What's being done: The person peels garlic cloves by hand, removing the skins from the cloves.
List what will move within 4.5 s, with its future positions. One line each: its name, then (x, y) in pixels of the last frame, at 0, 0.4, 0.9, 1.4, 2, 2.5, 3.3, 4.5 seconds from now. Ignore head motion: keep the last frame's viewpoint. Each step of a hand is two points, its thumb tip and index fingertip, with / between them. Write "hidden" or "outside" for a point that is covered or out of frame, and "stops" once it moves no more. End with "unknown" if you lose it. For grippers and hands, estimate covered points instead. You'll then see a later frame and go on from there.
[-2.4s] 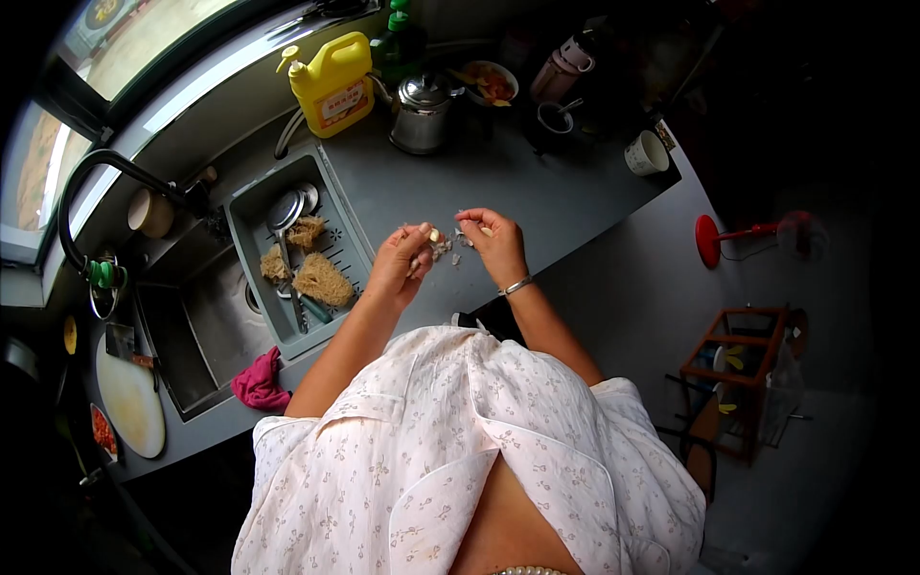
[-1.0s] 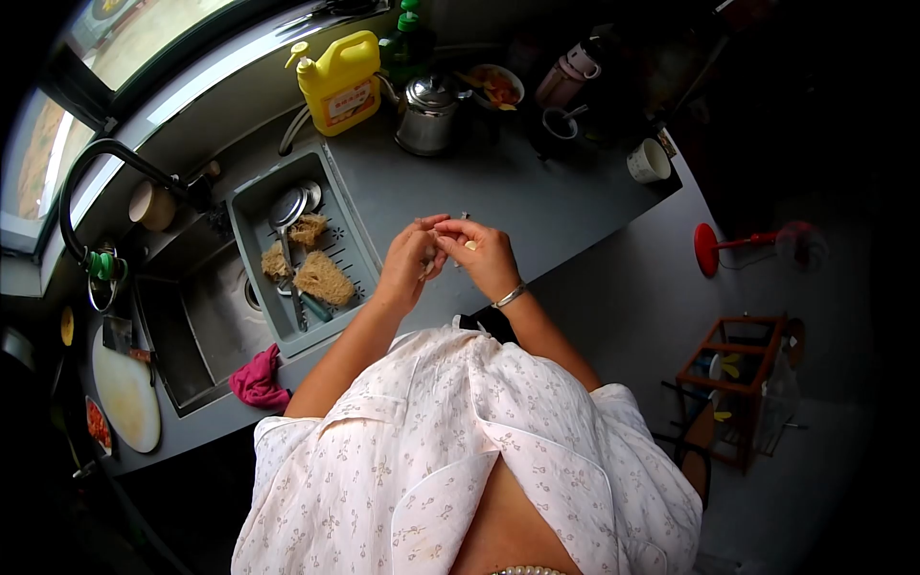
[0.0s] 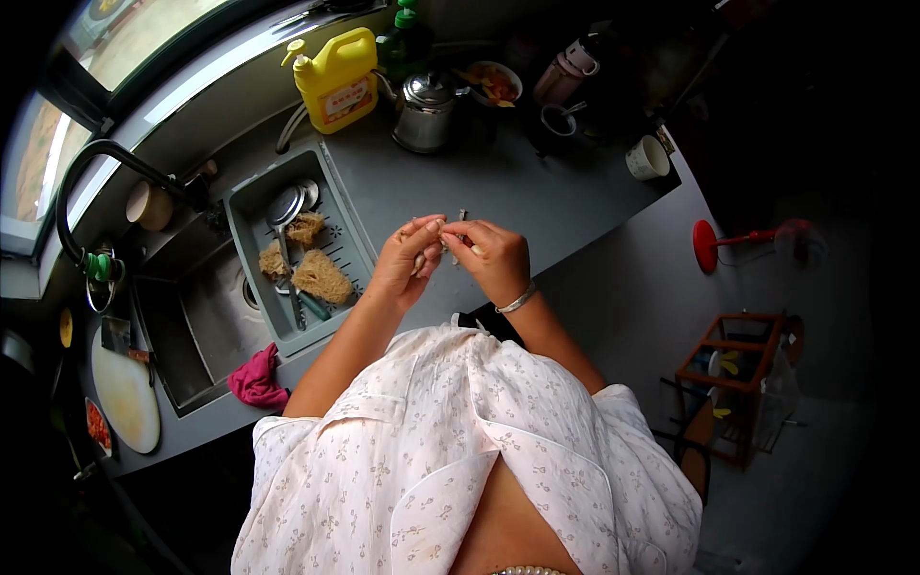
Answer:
garlic cloves: (437, 234) (438, 242) (443, 232) (446, 234) (447, 232) (445, 231) (436, 232) (412, 256)
left hand: (435, 222)/(439, 222) (439, 223)/(443, 226) (439, 224)/(447, 228) (437, 223)/(441, 232) (434, 223)/(444, 230) (436, 229)/(448, 219) (433, 231)/(434, 225) (406, 219)/(438, 201)
right hand: (450, 236)/(453, 229) (444, 240)/(457, 243) (460, 225)/(467, 219) (459, 227)/(456, 221) (458, 228)/(458, 231) (465, 222)/(459, 228) (466, 210)/(463, 213) (430, 253)/(427, 240)

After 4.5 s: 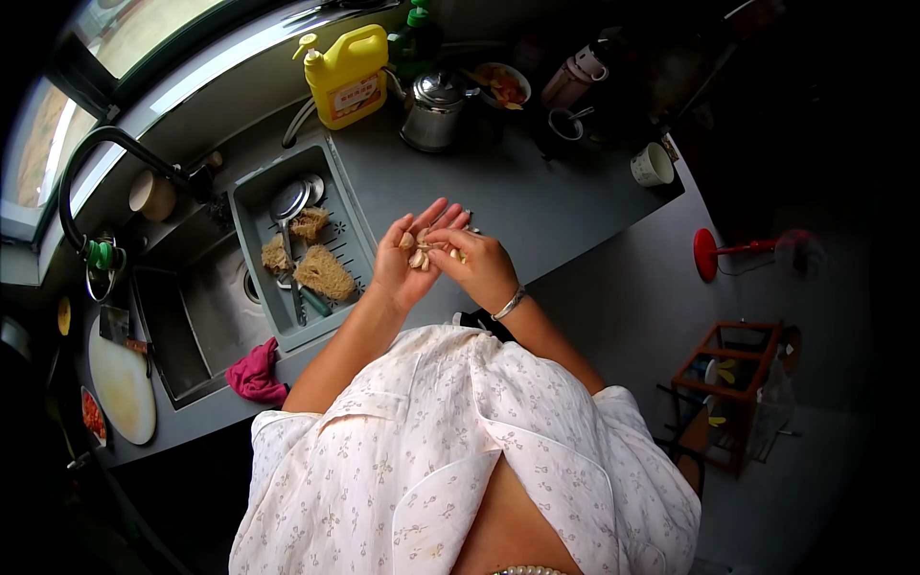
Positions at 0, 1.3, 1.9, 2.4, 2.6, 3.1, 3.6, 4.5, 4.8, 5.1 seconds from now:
garlic cloves: (418, 254) (444, 228) (445, 235) (452, 229) (451, 229) (451, 228) (456, 228) (455, 232) (456, 222) (453, 219)
left hand: (413, 217)/(445, 201) (440, 218)/(448, 215) (444, 222)/(445, 223) (454, 221)/(462, 222) (450, 220)/(451, 225) (440, 217)/(446, 230) (445, 223)/(450, 227) (454, 238)/(450, 232) (452, 226)/(453, 222) (438, 218)/(443, 213)
right hand: (436, 252)/(434, 239) (455, 229)/(458, 221) (454, 237)/(460, 233) (469, 218)/(474, 217) (473, 216)/(473, 214) (464, 223)/(463, 228) (470, 224)/(466, 229) (463, 230)/(467, 229) (462, 220)/(461, 222) (472, 213)/(469, 218)

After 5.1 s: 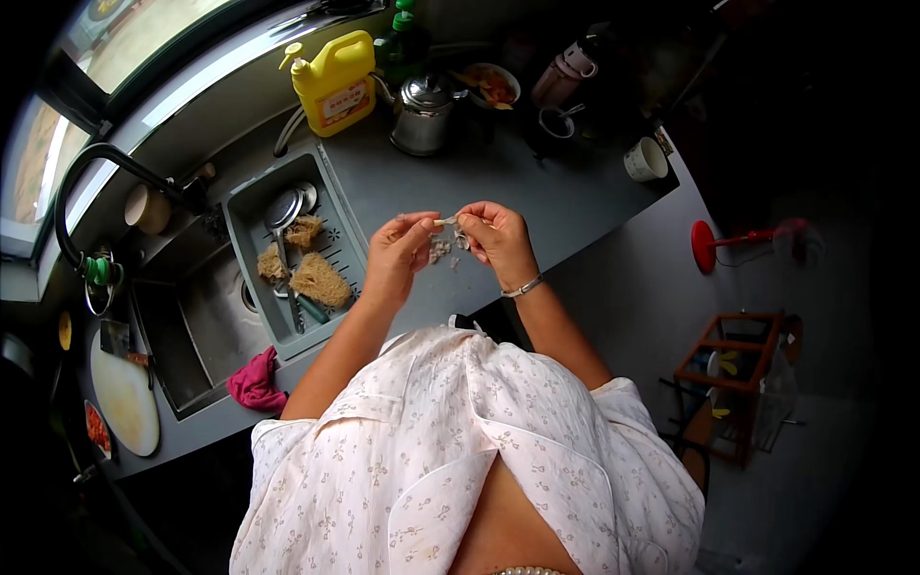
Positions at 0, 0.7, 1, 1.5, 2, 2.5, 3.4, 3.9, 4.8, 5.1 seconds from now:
garlic cloves: (443, 223) (438, 231) (440, 235) (436, 236) (439, 234) (421, 256) (444, 227) (436, 235) (444, 229) (443, 227)
left hand: (429, 222)/(434, 217) (430, 228)/(439, 218) (432, 233)/(443, 222) (431, 236)/(432, 228) (433, 227)/(443, 234) (404, 214)/(445, 212) (437, 227)/(443, 220) (427, 222)/(434, 225) (443, 231)/(452, 223) (442, 231)/(448, 222)
right hand: (462, 216)/(460, 221) (451, 230)/(452, 223) (455, 226)/(451, 229) (464, 218)/(466, 216) (445, 228)/(447, 226) (472, 224)/(458, 225) (457, 222)/(453, 227) (445, 239)/(448, 232) (457, 227)/(460, 226) (465, 220)/(464, 222)

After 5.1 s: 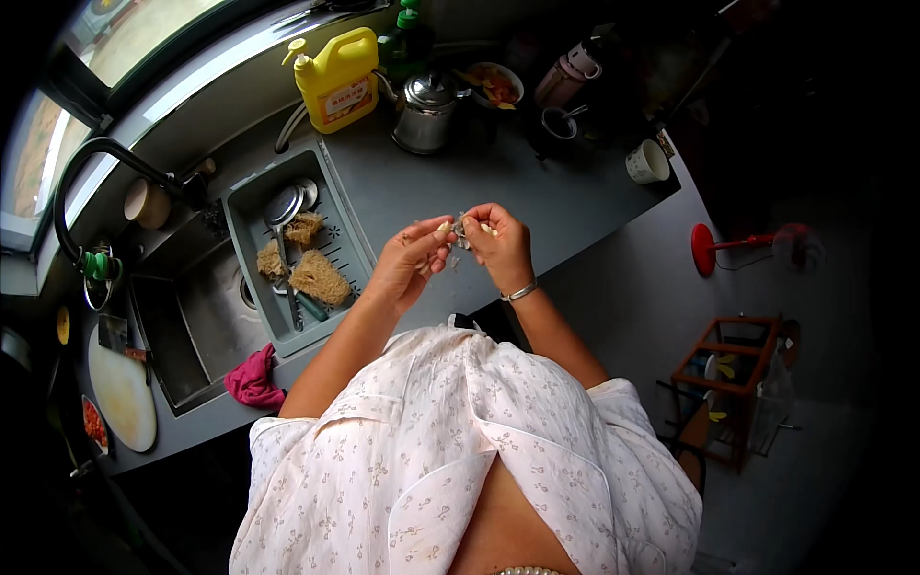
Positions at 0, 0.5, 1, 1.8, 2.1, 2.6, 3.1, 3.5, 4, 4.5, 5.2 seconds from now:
left hand: (444, 231)/(450, 221) (446, 234)/(444, 229) (446, 236)/(447, 228) (444, 235)/(449, 222) (442, 233)/(452, 222) (437, 227)/(448, 234) (415, 218)/(431, 227) (417, 219)/(431, 226) (416, 221)/(427, 224) (422, 222)/(427, 226) (434, 226)/(444, 216)
right hand: (466, 220)/(465, 223) (458, 231)/(460, 225) (459, 227)/(458, 231) (461, 227)/(457, 233) (474, 214)/(467, 220) (468, 216)/(460, 222) (466, 219)/(467, 226) (440, 235)/(444, 232) (452, 228)/(446, 229) (467, 214)/(471, 223) (463, 223)/(460, 234)

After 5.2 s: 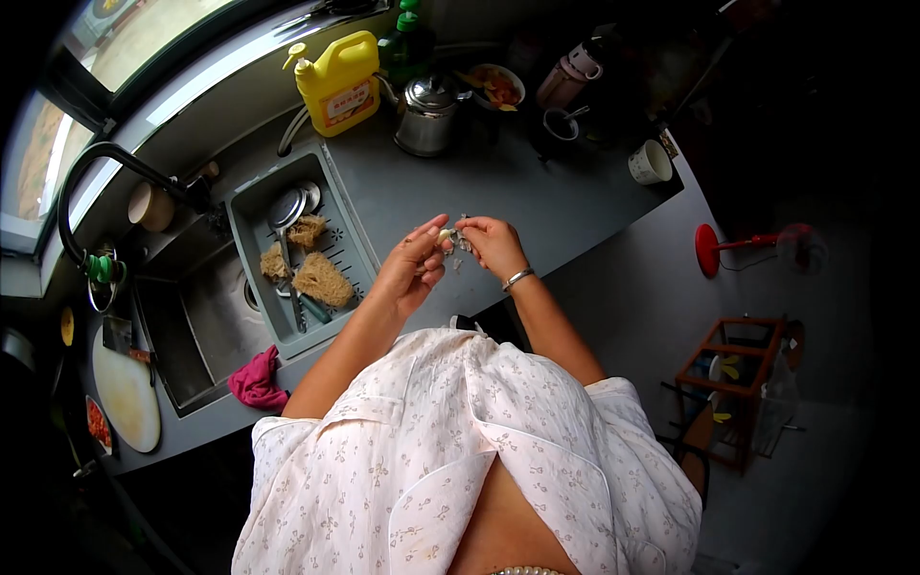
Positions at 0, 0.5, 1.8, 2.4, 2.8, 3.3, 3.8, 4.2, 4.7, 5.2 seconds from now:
garlic cloves: (444, 234) (447, 241) (470, 245) (471, 242) (465, 222) (466, 222) (481, 202) (479, 204) (486, 202) (471, 197)
left hand: (435, 228)/(445, 218) (438, 236)/(444, 226) (467, 234)/(464, 225) (457, 204)/(487, 199) (439, 195)/(469, 188) (453, 198)/(459, 194) (482, 209)/(477, 201) (476, 211)/(472, 207) (484, 211)/(482, 207) (469, 200)/(468, 195)
right hand: (464, 225)/(462, 236) (475, 222)/(470, 212) (501, 212)/(488, 208) (522, 204)/(514, 203) (480, 232)/(479, 223) (487, 198)/(482, 214) stops

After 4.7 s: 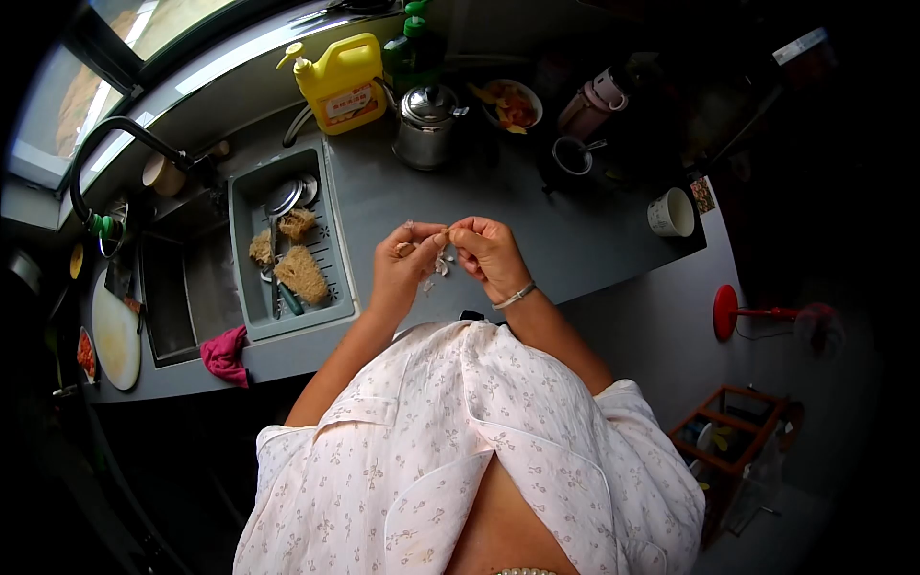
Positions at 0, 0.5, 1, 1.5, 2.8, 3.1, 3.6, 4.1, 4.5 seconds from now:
left hand: (442, 243)/(441, 238) (428, 228)/(433, 222) (439, 240)/(438, 235) (443, 236)/(443, 233) stops
right hand: (452, 232)/(452, 237) (449, 236)/(447, 239) (452, 233)/(453, 237) (454, 228)/(453, 234) (447, 235)/(448, 236) (450, 222)/(450, 227) (455, 224)/(448, 236) (456, 220)/(446, 235) (464, 213)/(452, 228)

